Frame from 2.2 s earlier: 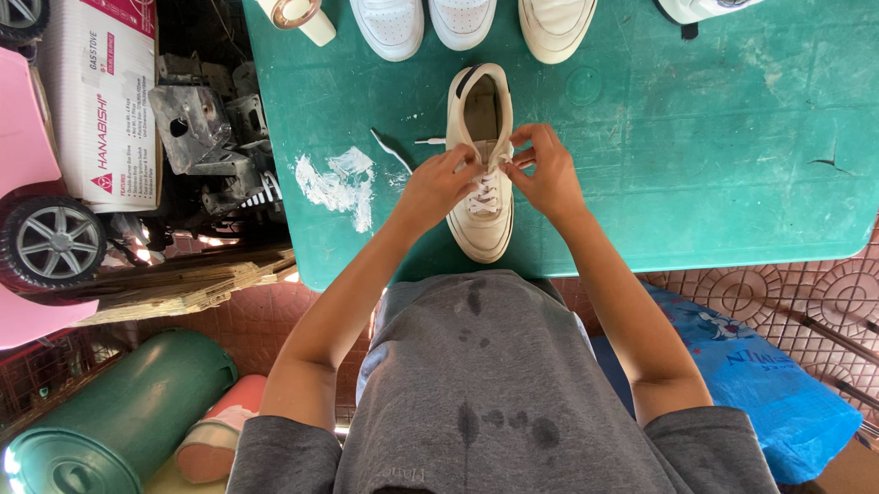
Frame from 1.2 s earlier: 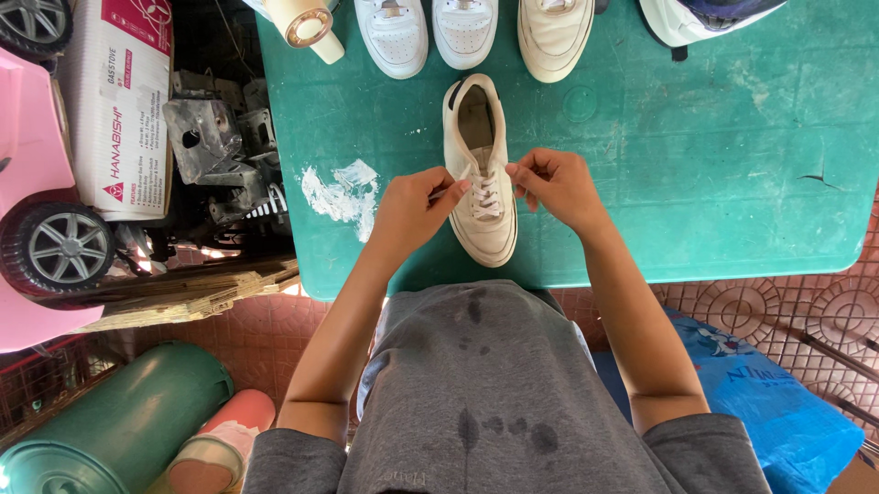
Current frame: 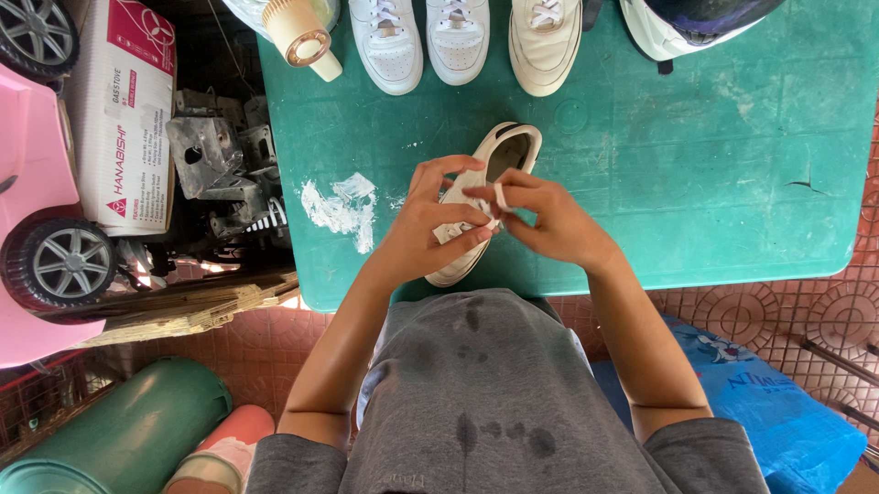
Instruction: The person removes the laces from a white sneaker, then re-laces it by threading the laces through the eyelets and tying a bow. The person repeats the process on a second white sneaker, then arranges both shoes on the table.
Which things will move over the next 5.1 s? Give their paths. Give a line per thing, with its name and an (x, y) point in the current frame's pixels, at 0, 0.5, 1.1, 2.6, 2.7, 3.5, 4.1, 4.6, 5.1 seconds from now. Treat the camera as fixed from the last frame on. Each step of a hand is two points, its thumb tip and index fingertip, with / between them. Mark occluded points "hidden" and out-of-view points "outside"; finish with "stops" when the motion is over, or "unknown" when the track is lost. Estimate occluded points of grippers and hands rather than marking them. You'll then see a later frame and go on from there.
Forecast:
off-white sneaker with dark heel tab: (481, 203) (478, 203) (473, 186) stops
white shoelace: (481, 215) (474, 211) (478, 205) (476, 201) stops
left hand: (485, 238)/(486, 226) (471, 190)/(485, 180) (478, 183)/(501, 157) (464, 195)/(457, 198) (457, 167)/(442, 152) (393, 191)/(384, 198) (466, 199)/(467, 188) (462, 196)/(466, 184) (443, 185)/(440, 179)
right hand: (506, 226)/(475, 198) (484, 206)/(503, 206) (504, 199)/(493, 211) (512, 188)/(505, 206) (504, 197)/(503, 198) (540, 198)/(538, 202) (492, 202)/(497, 188) (495, 200)/(502, 191) (512, 191)/(520, 186)

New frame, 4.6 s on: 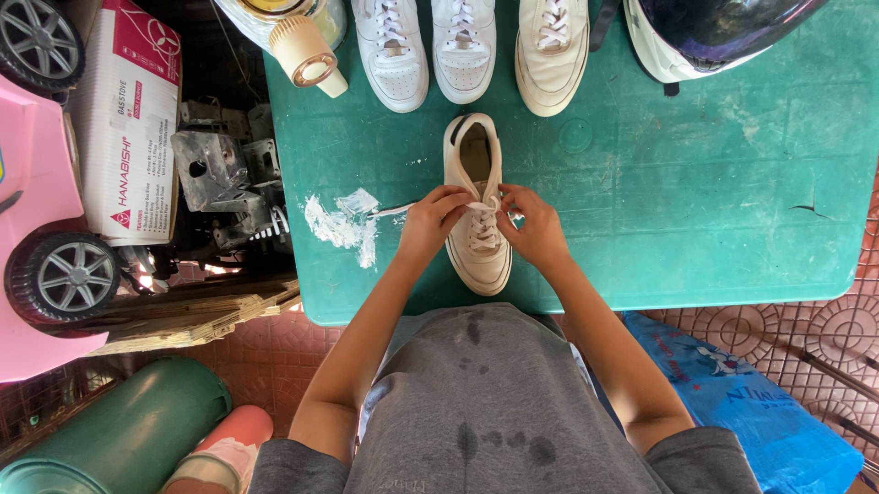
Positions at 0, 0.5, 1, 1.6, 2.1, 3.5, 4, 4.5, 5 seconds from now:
left hand: (465, 208)/(469, 197) (446, 197)/(444, 191) (466, 203)/(463, 186) (456, 199)/(452, 196) (453, 200)/(446, 198) (473, 196)/(471, 186) (463, 195)/(461, 186) (473, 198)/(470, 174) (470, 196)/(482, 174)
right hand: (497, 213)/(505, 204) (515, 204)/(522, 199) (493, 207)/(502, 195) (504, 207)/(512, 201) (503, 207)/(512, 199) (482, 197)/(475, 195) (488, 196)/(482, 182) stops

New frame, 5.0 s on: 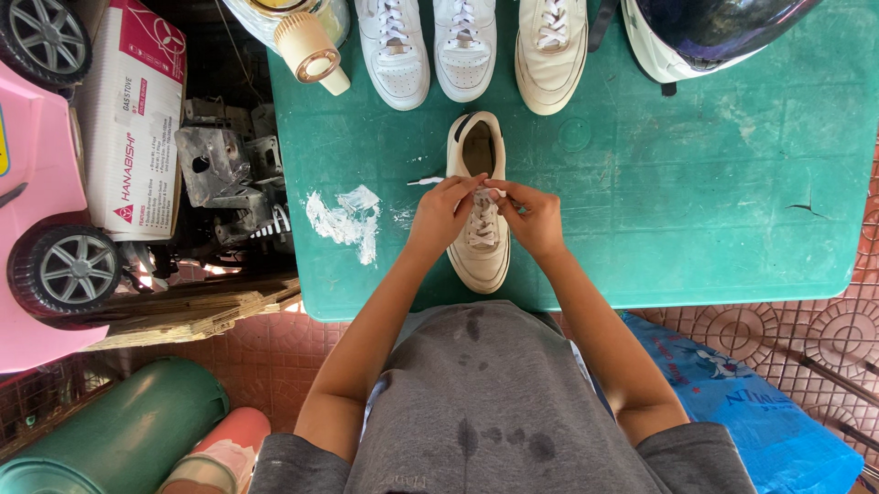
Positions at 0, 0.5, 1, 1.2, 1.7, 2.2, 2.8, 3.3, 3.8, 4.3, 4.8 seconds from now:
left hand: (472, 195)/(484, 173) (485, 204)/(482, 192) (482, 199)/(478, 190) (480, 198)/(477, 182) (477, 190)/(477, 183) (478, 194)/(479, 186) (471, 199)/(470, 192) (468, 200)/(467, 194) (455, 195)/(452, 192) (466, 188)/(465, 188) (455, 186)/(456, 187)
right hand: (491, 192)/(490, 180) (488, 190)/(501, 178) (485, 202)/(489, 184) (483, 200)/(488, 186) (489, 203)/(508, 193) (487, 205)/(493, 200) (494, 202)/(501, 195) (500, 203)/(507, 196) (526, 195)/(530, 189) (517, 192)/(520, 181) (518, 190)/(515, 182)

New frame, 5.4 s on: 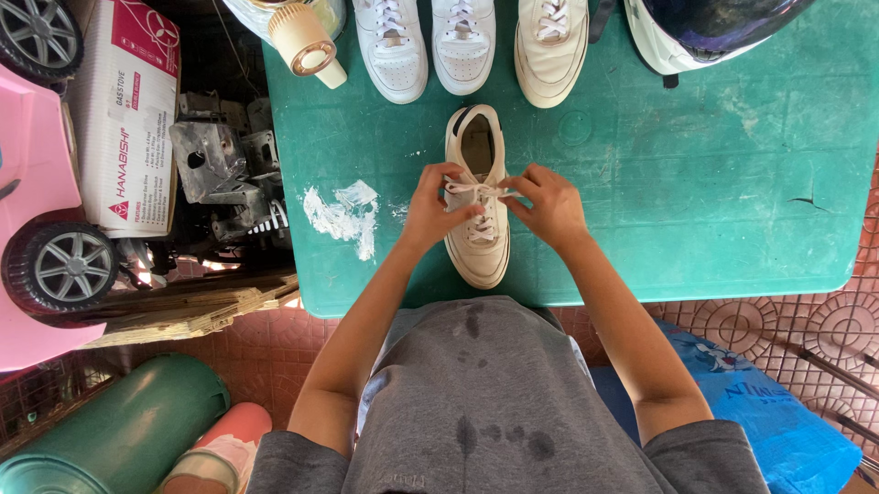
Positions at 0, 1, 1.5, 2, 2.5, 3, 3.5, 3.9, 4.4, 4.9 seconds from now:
left hand: (474, 207)/(460, 181) (481, 212)/(471, 201) (458, 186)/(456, 178) (453, 184)/(448, 178) (475, 201)/(472, 180) (495, 198)/(492, 187) (473, 205)/(460, 185) (450, 199)/(445, 191) (471, 214)/(468, 206) (470, 209)/(466, 200)
right hand: (505, 199)/(503, 184) (477, 200)/(485, 175) (508, 191)/(519, 168) (511, 201)/(530, 166) (528, 182)/(533, 170) (546, 173)/(551, 160) (493, 195)/(501, 190) (490, 182)/(489, 176) (500, 176)/(487, 164) (506, 168)/(494, 166)

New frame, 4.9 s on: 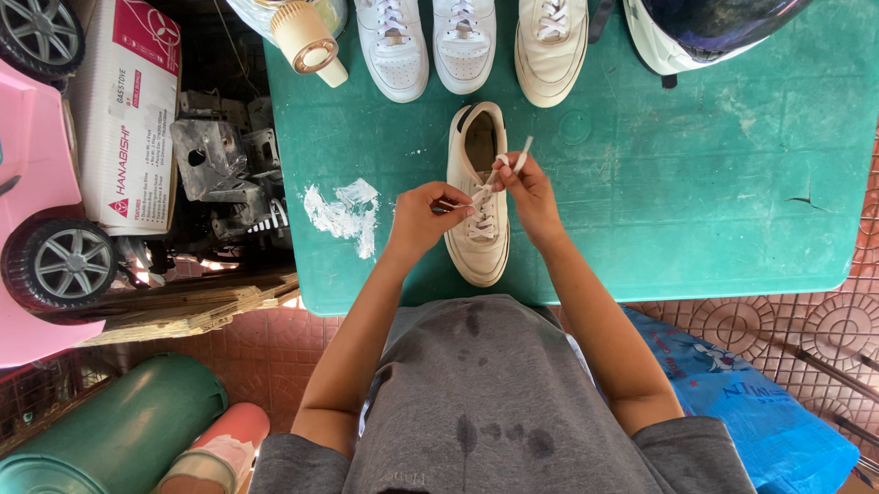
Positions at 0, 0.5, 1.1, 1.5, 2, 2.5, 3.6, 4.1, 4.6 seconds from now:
left hand: (469, 208)/(465, 199) (477, 204)/(473, 197) (473, 209)/(463, 159) (469, 196)/(469, 190) (453, 189)/(452, 185) (474, 193)/(471, 167) (480, 188)/(478, 179) (482, 194)/(481, 187) (485, 193)/(481, 175)
right hand: (505, 168)/(494, 166) (485, 177)/(493, 162) (481, 190)/(465, 165) (473, 199)/(487, 176) (486, 196)/(479, 190) (477, 196)/(476, 188) (488, 171)/(510, 157) (490, 190)/(486, 173) (492, 187)/(495, 170)

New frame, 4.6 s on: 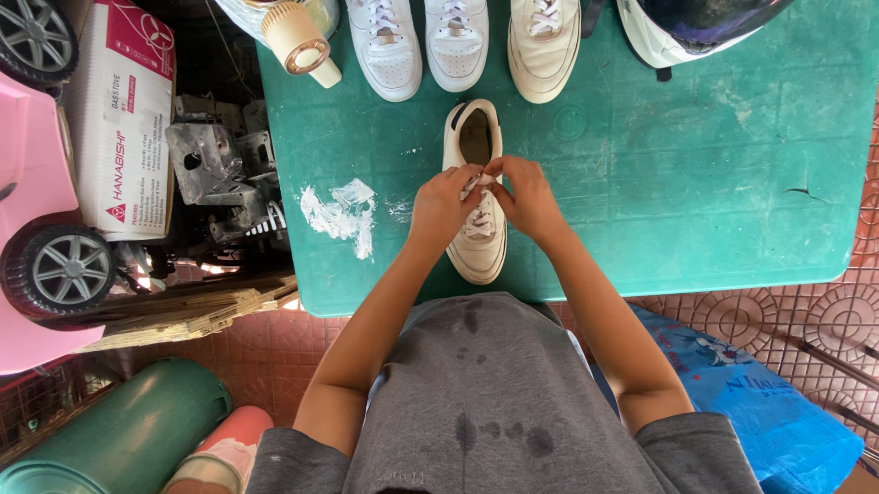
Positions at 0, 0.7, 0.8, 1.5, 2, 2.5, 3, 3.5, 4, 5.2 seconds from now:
off-white sneaker with dark heel tab: (475, 192) (475, 192) (475, 192) (475, 192) (475, 192) (475, 192) (475, 192) (475, 192) (467, 202) (293, 212)
left hand: (482, 191)/(477, 173) (479, 182)/(481, 183) (478, 181)/(481, 181) (474, 193)/(474, 183) (472, 198)/(472, 187) (474, 197)/(473, 189) (462, 191)/(461, 185) (460, 203)/(460, 187) (471, 235)/(435, 202) (327, 224)/(264, 188)
right hand: (489, 185)/(491, 168) (490, 195)/(492, 175) (489, 193)/(492, 182) (481, 193)/(487, 183) (483, 196)/(491, 186) (494, 195)/(497, 195) (515, 201)/(518, 193) (513, 206)/(514, 183) (485, 237)/(491, 191) (356, 227)/(370, 173)

